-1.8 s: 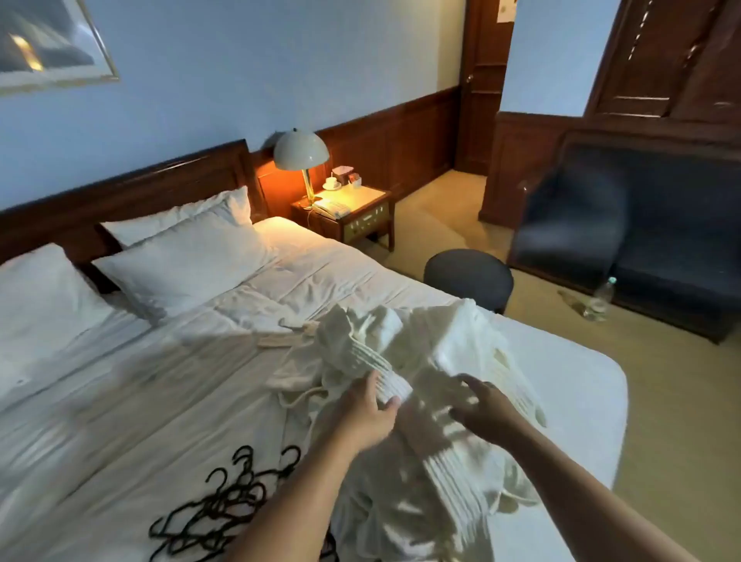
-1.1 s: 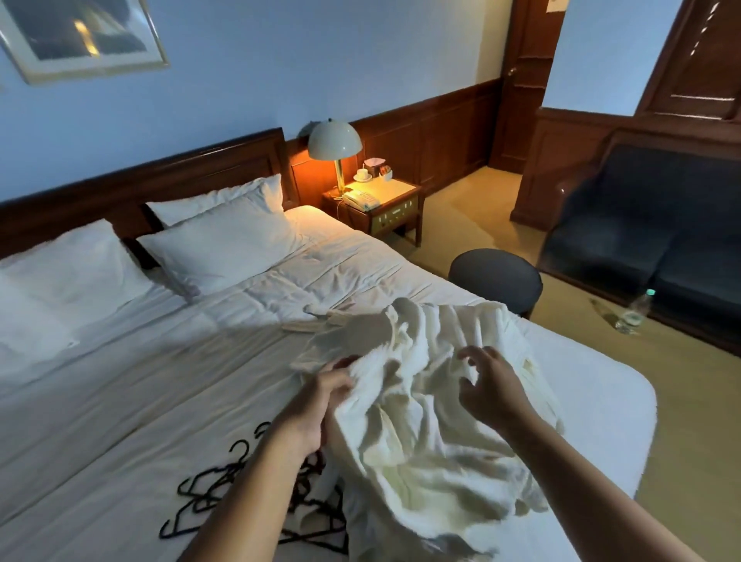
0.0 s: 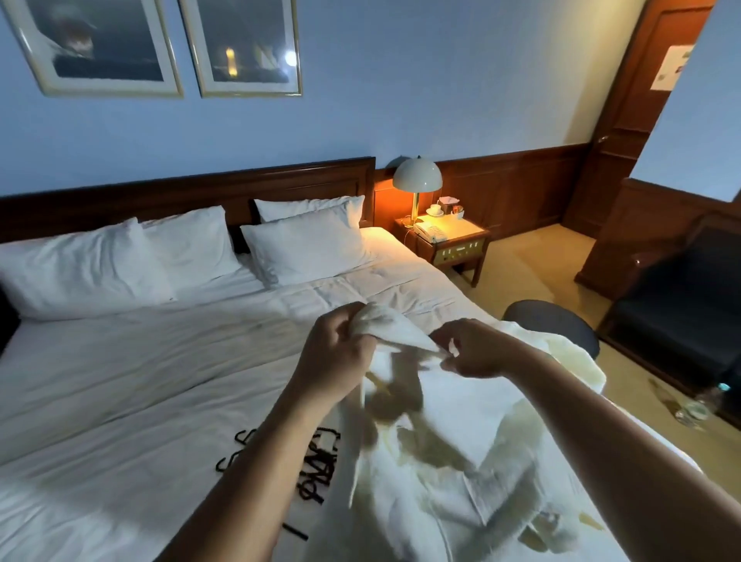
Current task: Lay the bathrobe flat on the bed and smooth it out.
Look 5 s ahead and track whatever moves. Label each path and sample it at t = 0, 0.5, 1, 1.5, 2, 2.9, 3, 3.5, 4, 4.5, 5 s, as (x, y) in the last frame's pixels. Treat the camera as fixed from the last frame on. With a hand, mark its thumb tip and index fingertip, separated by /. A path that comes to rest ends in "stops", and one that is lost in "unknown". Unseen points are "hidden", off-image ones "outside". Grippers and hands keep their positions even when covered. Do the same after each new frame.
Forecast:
white bathrobe with chest logo: (463, 440) (426, 460) (438, 456) (407, 474) (292, 505) outside outside outside outside outside outside
left hand: (368, 337)/(387, 335) (271, 400)/(288, 378) (364, 383)/(367, 397) (280, 415)/(287, 416) (139, 429)/(162, 407) outside outside outside outside outside outside
right hand: (441, 360)/(431, 348) (449, 342)/(454, 328) (424, 356)/(411, 350) (435, 378)/(426, 375) (277, 413)/(283, 399) outside outside/(3, 427) outside (30, 547)/(5, 552) (45, 459)/(89, 474) (189, 446)/(208, 467)

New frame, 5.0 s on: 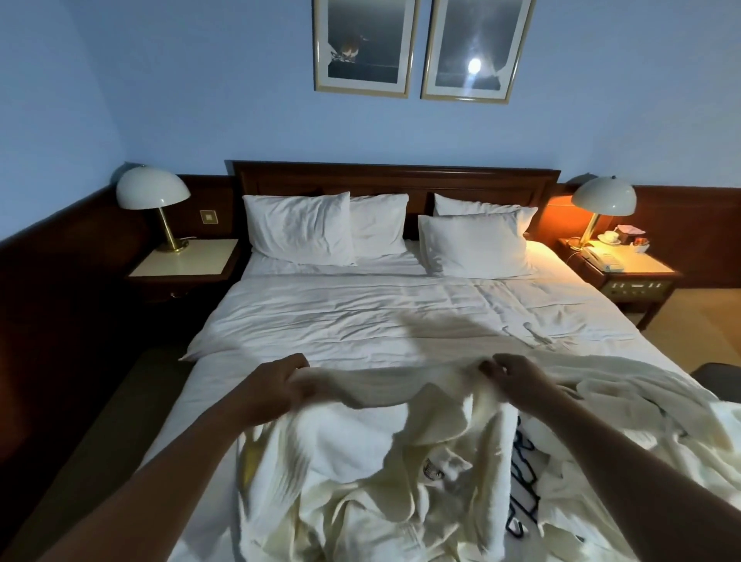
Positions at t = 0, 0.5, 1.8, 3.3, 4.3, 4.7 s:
white bathrobe with chest logo: (376, 469) (385, 470) (382, 351) (320, 420) (321, 398) (328, 393)
left hand: (314, 383)/(307, 384) (283, 383)/(296, 363) (301, 152)/(275, 179) (228, 332)/(205, 335) (243, 374)/(243, 375) (273, 328)/(265, 334)
right hand: (481, 366)/(497, 387) (495, 368)/(501, 363) (442, 194)/(479, 211) (418, 295)/(449, 318) (385, 352)/(395, 357) (376, 319)/(389, 319)

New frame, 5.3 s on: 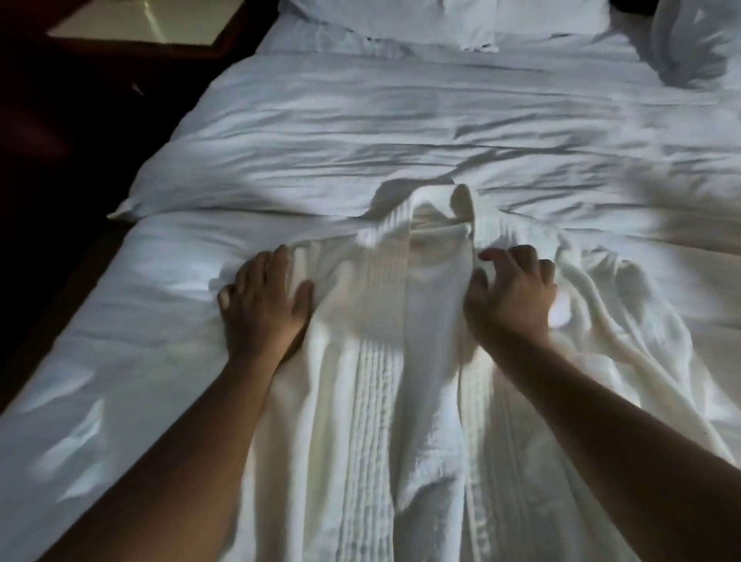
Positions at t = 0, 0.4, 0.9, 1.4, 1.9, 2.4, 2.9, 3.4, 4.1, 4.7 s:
white bathrobe with chest logo: (428, 423) (419, 403) (395, 402) (384, 402) (370, 409) (360, 402) (376, 390) (387, 379) (398, 348) (376, 363)
left hand: (304, 286)/(280, 256) (298, 281)/(268, 248) (150, 366)/(140, 361) (77, 392)/(47, 411) (42, 393)/(6, 414) outside (236, 257)/(233, 263) (230, 267)/(221, 276) (233, 271)/(226, 274) (235, 274)/(227, 270)
right hand: (470, 271)/(468, 260) (398, 262)/(398, 278) (396, 272)/(403, 286) (396, 272)/(404, 288) (399, 274)/(408, 289) (396, 273)/(406, 289) (393, 271)/(399, 286) (394, 268)/(397, 285) (396, 200)/(412, 182) (331, 245)/(339, 235)

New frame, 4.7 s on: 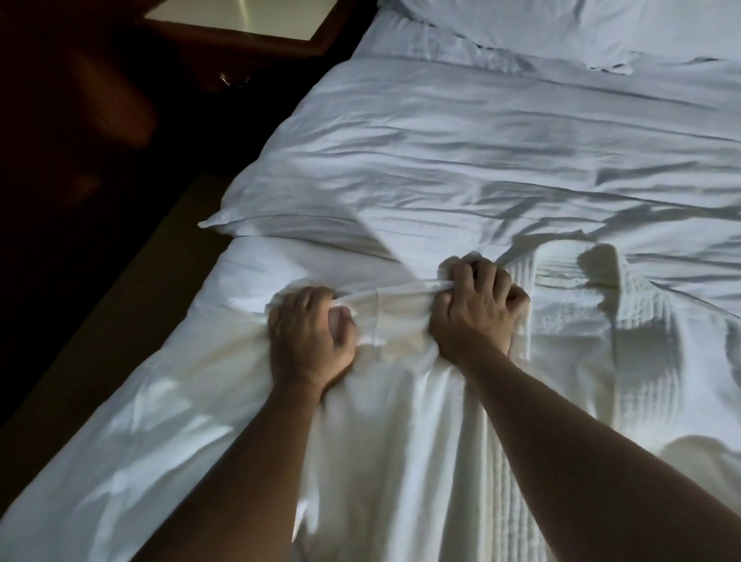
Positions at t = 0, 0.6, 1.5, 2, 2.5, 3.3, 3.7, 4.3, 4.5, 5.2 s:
white bathrobe with chest logo: (498, 452) (468, 436) (477, 432) (468, 422) (468, 411) (482, 438) outside outside outside hidden
left hand: (337, 315)/(327, 308) (191, 308)/(178, 307) (95, 422)/(51, 452) (81, 435)/(47, 462) (157, 332)/(149, 359) (229, 487)/(190, 443) (226, 484)/(189, 443) outside unknown
right hand: (447, 296)/(453, 283) (447, 297)/(460, 284) (446, 295)/(459, 285) (449, 294)/(461, 285) (447, 296)/(460, 286) (446, 292)/(460, 282) (443, 426)/(465, 354) outside outside unknown

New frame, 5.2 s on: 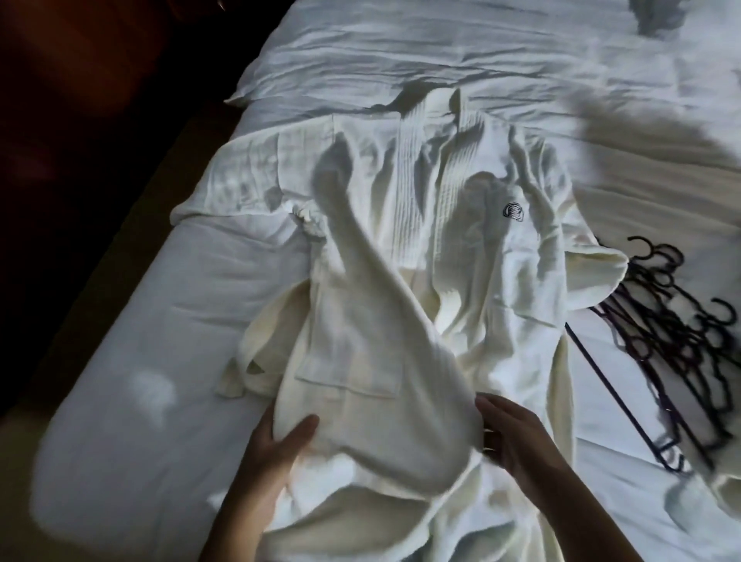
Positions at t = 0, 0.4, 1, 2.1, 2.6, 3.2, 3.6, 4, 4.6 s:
white bathrobe with chest logo: (423, 324) (434, 334) (453, 345) (476, 366) (450, 361) (433, 347) (423, 357) (423, 358) (417, 349)
left hand: (323, 423)/(306, 402) (352, 553)/(348, 513) (354, 546)/(372, 535) outside outside (290, 553)/(284, 542) outside outside (261, 367)/(242, 360)
right hand: (475, 408)/(464, 404) (528, 519)/(551, 533) outside outside/(587, 555) outside outside outside outside (447, 448)/(447, 455)

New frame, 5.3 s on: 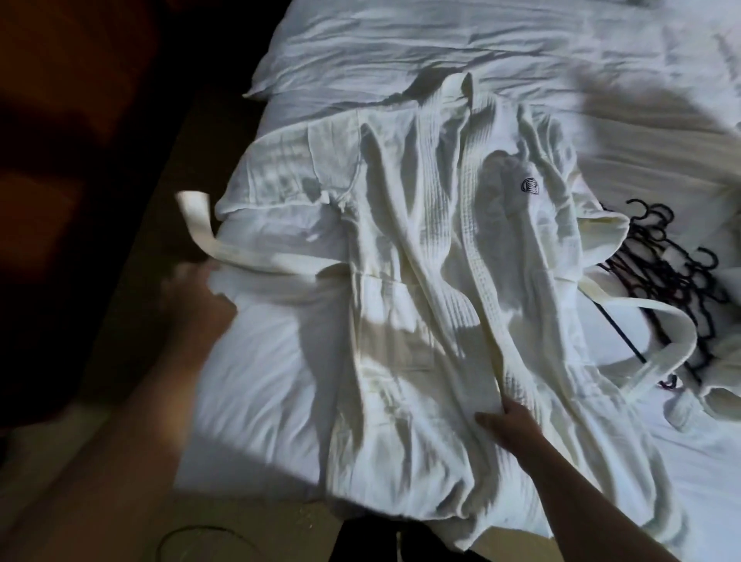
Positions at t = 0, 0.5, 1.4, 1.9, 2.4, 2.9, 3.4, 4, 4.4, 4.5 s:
white bathrobe with chest logo: (457, 301) (466, 312) (471, 327) (467, 318) (465, 310) (460, 295) (453, 290) (449, 267) (445, 248) (443, 242)
left hand: (235, 314)/(235, 293) (360, 451)/(354, 453) (330, 511)/(331, 507) (316, 523)/(327, 498) (332, 418)/(327, 424) (343, 387)/(337, 390) (354, 335)/(345, 341) (350, 281)/(340, 285) (371, 189)/(357, 173) (369, 176)/(352, 166)
right hand: (477, 426)/(482, 412) (485, 477)/(487, 464) (505, 527)/(504, 523) (503, 516)/(495, 509) (493, 431)/(489, 424) (475, 401)/(470, 390) (472, 356)/(468, 351) (461, 284)/(460, 281) (464, 239)/(452, 232) (450, 229)/(445, 238)

